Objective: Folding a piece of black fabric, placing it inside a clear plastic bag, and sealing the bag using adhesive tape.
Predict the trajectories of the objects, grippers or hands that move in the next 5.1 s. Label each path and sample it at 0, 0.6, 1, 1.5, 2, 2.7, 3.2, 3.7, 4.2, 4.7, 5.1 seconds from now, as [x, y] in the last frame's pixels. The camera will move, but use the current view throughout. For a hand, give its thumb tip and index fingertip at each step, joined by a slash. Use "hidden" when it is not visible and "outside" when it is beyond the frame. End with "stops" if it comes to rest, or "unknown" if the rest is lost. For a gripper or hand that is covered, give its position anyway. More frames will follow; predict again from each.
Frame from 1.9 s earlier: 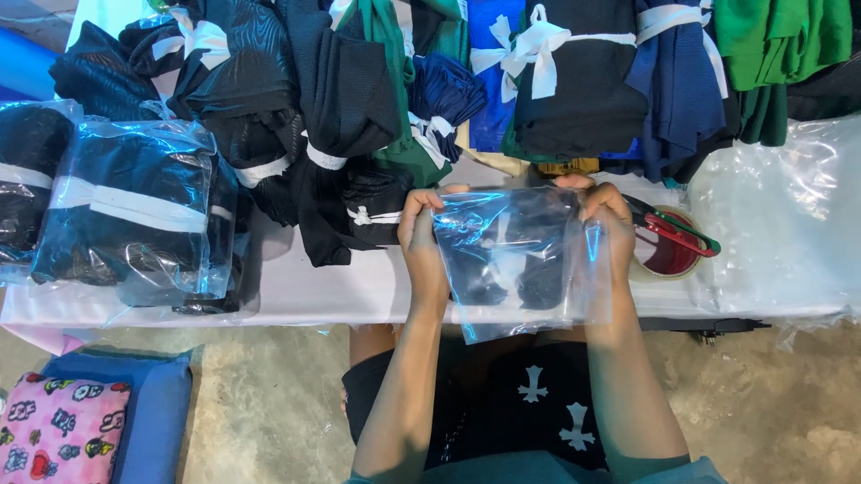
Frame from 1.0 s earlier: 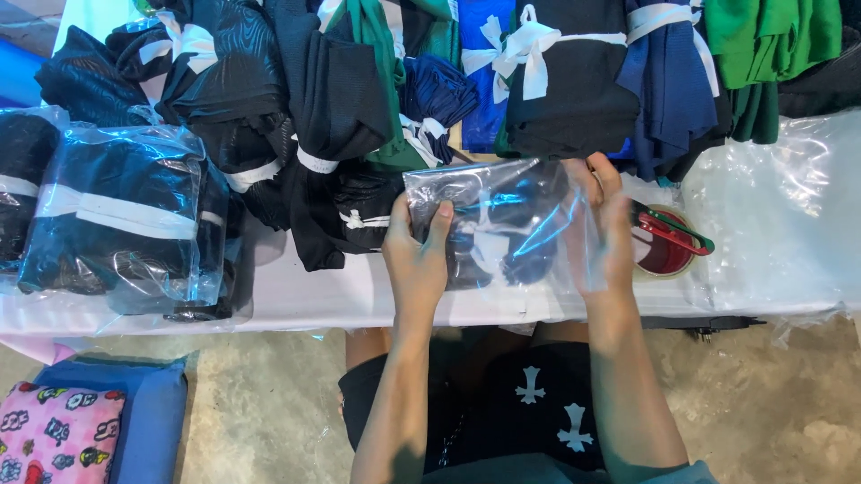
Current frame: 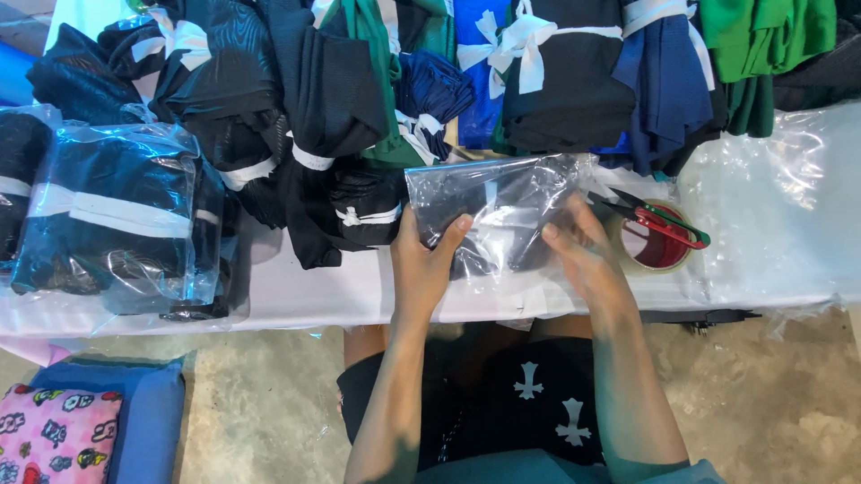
clear plastic bag: [495, 212] [503, 211] [501, 218] [511, 214] [510, 196] [506, 200] [509, 199] [510, 208] [523, 251] [495, 224] [476, 229]
black fabric bundle with white tie: [492, 234] [499, 229] [496, 235] [503, 235] [499, 225] [497, 220] [499, 220] [502, 221] [523, 251] [496, 227] [477, 235]
left hand: [475, 212]/[442, 191] [494, 261]/[439, 186] [478, 277]/[428, 186] [491, 271]/[433, 178] [482, 269]/[451, 194] [476, 275]/[454, 205] [461, 266]/[447, 196] [456, 266]/[433, 183] [454, 241]/[435, 186] [379, 227]/[451, 211] [483, 221]/[429, 208]
right hand: [544, 239]/[555, 193] [535, 258]/[556, 193] [531, 275]/[556, 199] [534, 256]/[592, 155] [531, 249]/[566, 167] [536, 275]/[567, 184] [533, 276]/[553, 189] [540, 278]/[551, 201] [580, 242]/[558, 205] [561, 229]/[545, 209] [568, 255]/[513, 222]

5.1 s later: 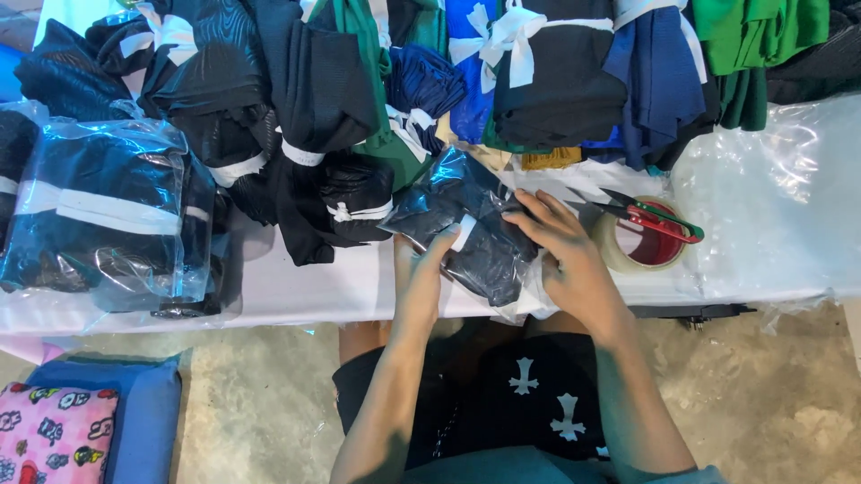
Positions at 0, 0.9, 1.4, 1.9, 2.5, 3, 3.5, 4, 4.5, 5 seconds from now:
clear plastic bag: [465, 226] [476, 232] [480, 232] [483, 235] [489, 225] [478, 227] [480, 229] [480, 229] [481, 228] [487, 227]
black fabric bundle with white tie: [465, 231] [476, 231] [480, 232] [483, 235] [489, 225] [479, 228] [480, 229] [480, 229] [481, 228] [487, 227]
left hand: [471, 217]/[419, 205] [463, 217]/[410, 191] [479, 210]/[454, 198] [486, 232]/[489, 192] [487, 218]/[488, 179] [487, 233]/[479, 196] [473, 225]/[460, 184] [471, 224]/[461, 187] [471, 226]/[460, 181] [498, 223]/[478, 195]
right hand: [557, 251]/[502, 219] [511, 229]/[533, 199] [505, 228]/[525, 224] [516, 225]/[536, 233] [516, 217]/[515, 196] [495, 219]/[491, 187] [493, 220]/[488, 182] [495, 220]/[488, 184] [496, 220]/[487, 185] [523, 210]/[511, 189]

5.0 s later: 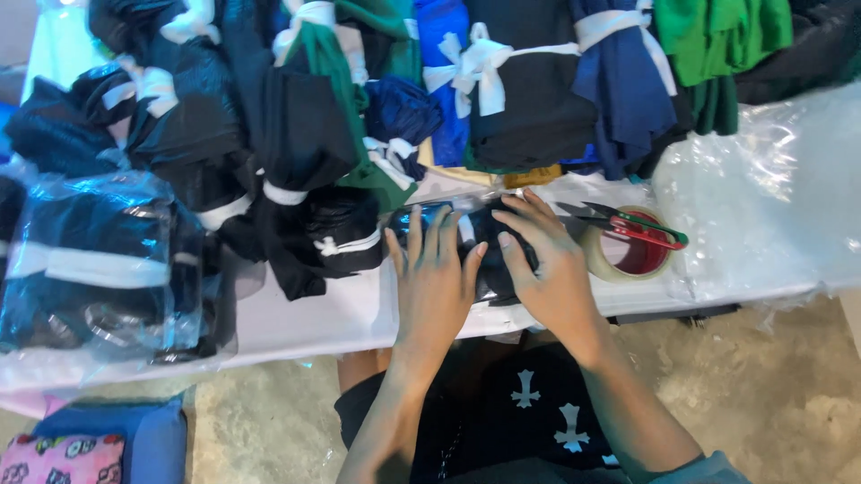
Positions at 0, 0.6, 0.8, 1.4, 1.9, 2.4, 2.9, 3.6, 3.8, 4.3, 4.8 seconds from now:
clear plastic bag: [474, 249] [470, 275] stops
black fabric bundle with white tie: [474, 249] [470, 280] stops
roll of clear tape: [628, 246] [622, 238] [623, 238] [581, 228] [430, 230] [428, 221] [448, 220] [457, 231] stops
red and green thread snips: [630, 226] [623, 208] [623, 211] [585, 208] [452, 231] [456, 207] [459, 185] hidden hidden hidden hidden
left hand: [484, 245]/[463, 218] [622, 255]/[603, 180] [617, 259]/[594, 183] [590, 247]/[539, 165] [432, 243]/[400, 180] [437, 252]/[381, 188] [465, 251]/[420, 184] [453, 231]/[442, 184] [451, 229]/[442, 186] [453, 234]/[441, 187] [447, 241]/[443, 197]
right hand: [506, 232]/[493, 211] [613, 242]/[629, 190] [609, 256]/[624, 198] [566, 273]/[588, 178] [429, 273]/[427, 178] [433, 255]/[431, 177] [462, 226]/[443, 169] [471, 224]/[460, 195] [473, 222]/[460, 194] [470, 224]/[455, 193] [464, 225]/[451, 195]

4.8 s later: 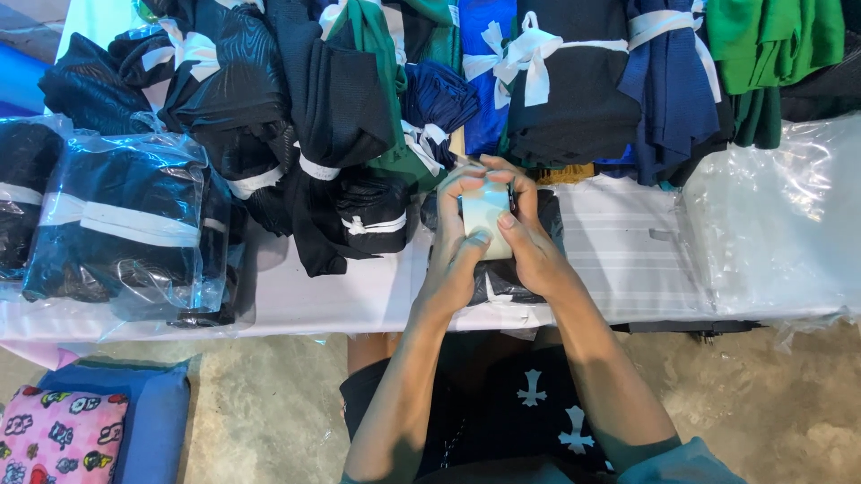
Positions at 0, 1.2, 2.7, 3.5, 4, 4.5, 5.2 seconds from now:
left hand: [486, 225]/[485, 182] [493, 228]/[476, 199] [494, 225]/[482, 190] [499, 232]/[493, 170] [504, 246]/[492, 176] [498, 240]/[490, 174] [499, 236]/[490, 172]
right hand: [502, 212]/[490, 182] [512, 215]/[483, 197] [512, 210]/[486, 190] [527, 197]/[498, 183] [528, 197]/[494, 183] [531, 188]/[492, 174] [530, 190]/[493, 176]

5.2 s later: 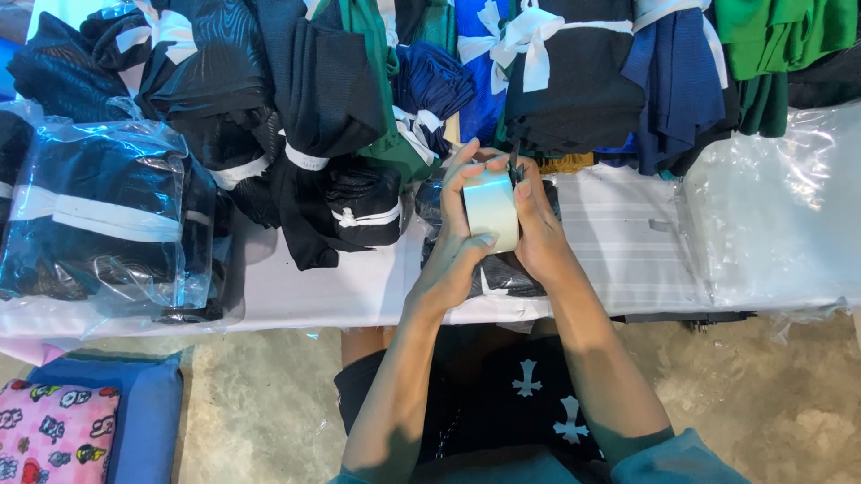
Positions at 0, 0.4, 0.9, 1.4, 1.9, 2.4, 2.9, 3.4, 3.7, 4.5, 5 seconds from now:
red and green thread snips: [515, 171] [517, 169] [514, 188] [512, 196] stops
left hand: [496, 230]/[486, 162] [497, 228]/[484, 154] [496, 219]/[491, 162] [481, 225]/[480, 180] [484, 239]/[477, 188] [491, 227]/[479, 190] [491, 224]/[477, 189] [483, 237]/[471, 189] [492, 222]/[475, 189] [490, 222]/[472, 189] [486, 224]/[477, 178]
right hand: [528, 181]/[490, 166] [529, 181]/[493, 166] [515, 198]/[491, 178] [505, 208]/[490, 186] [501, 206]/[484, 185] [503, 205]/[483, 184] [501, 204]/[484, 186] [495, 205]/[478, 189] stops

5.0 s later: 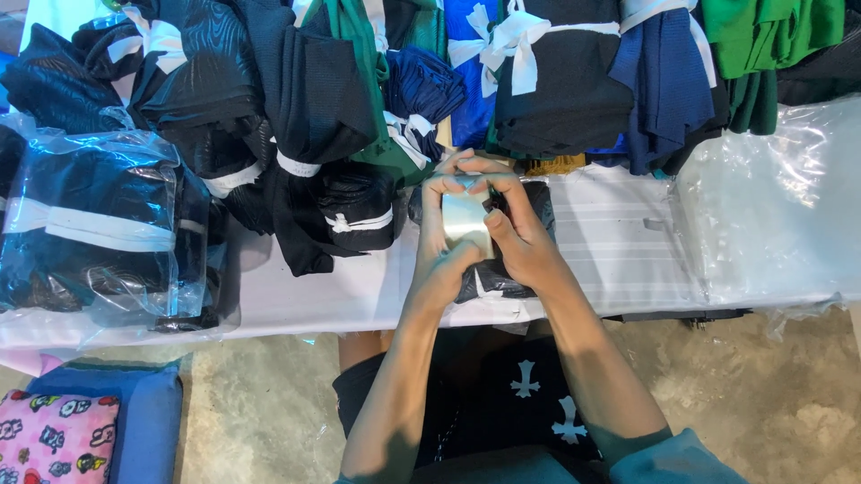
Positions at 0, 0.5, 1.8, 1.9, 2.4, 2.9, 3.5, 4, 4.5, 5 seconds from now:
roll of clear tape: [467, 221] [468, 217] [480, 197] stops
red and green thread snips: [496, 202] [500, 196] [516, 190] [517, 190] [514, 193] [511, 192] [511, 191] [511, 188] stops
left hand: [477, 228]/[467, 182] [492, 229]/[468, 184] [477, 228]/[467, 207] [476, 227]/[469, 208] stops
right hand: [487, 211]/[469, 194] [490, 205]/[471, 185] [505, 191]/[507, 186] [503, 191]/[505, 187] [499, 191]/[504, 186] stops

